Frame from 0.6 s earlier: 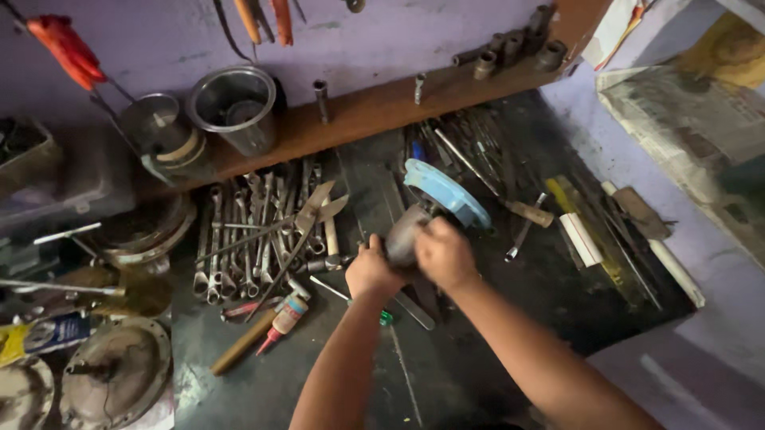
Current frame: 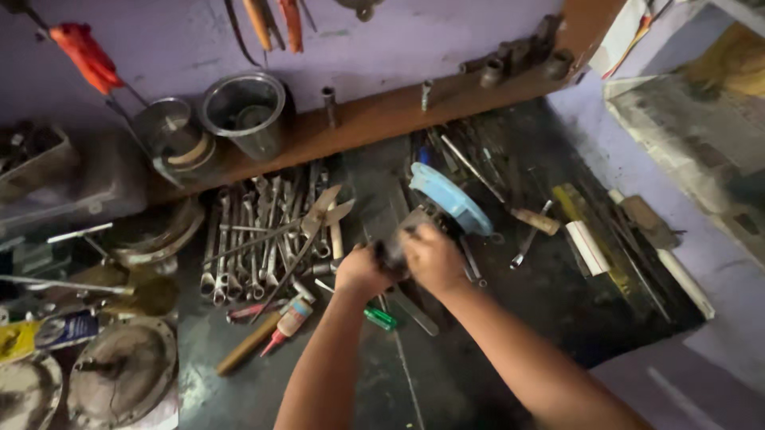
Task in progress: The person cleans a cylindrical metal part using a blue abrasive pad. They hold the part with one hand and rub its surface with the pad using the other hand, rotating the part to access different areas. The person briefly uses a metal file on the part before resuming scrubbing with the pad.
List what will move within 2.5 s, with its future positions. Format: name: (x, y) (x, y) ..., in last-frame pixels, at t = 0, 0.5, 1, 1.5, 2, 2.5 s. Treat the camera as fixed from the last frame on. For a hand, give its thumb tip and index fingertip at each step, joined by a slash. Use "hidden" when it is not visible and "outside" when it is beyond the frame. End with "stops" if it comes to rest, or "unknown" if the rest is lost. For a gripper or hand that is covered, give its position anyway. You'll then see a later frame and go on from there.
small abrasive pad: (410, 231) (405, 240) (389, 255) (414, 222) (385, 257) (413, 221)
right hand: (406, 246)/(400, 234) (405, 247)/(397, 240) (403, 261)/(392, 254) (408, 244)/(405, 235) (392, 263)/(386, 255) (405, 242)/(406, 235)

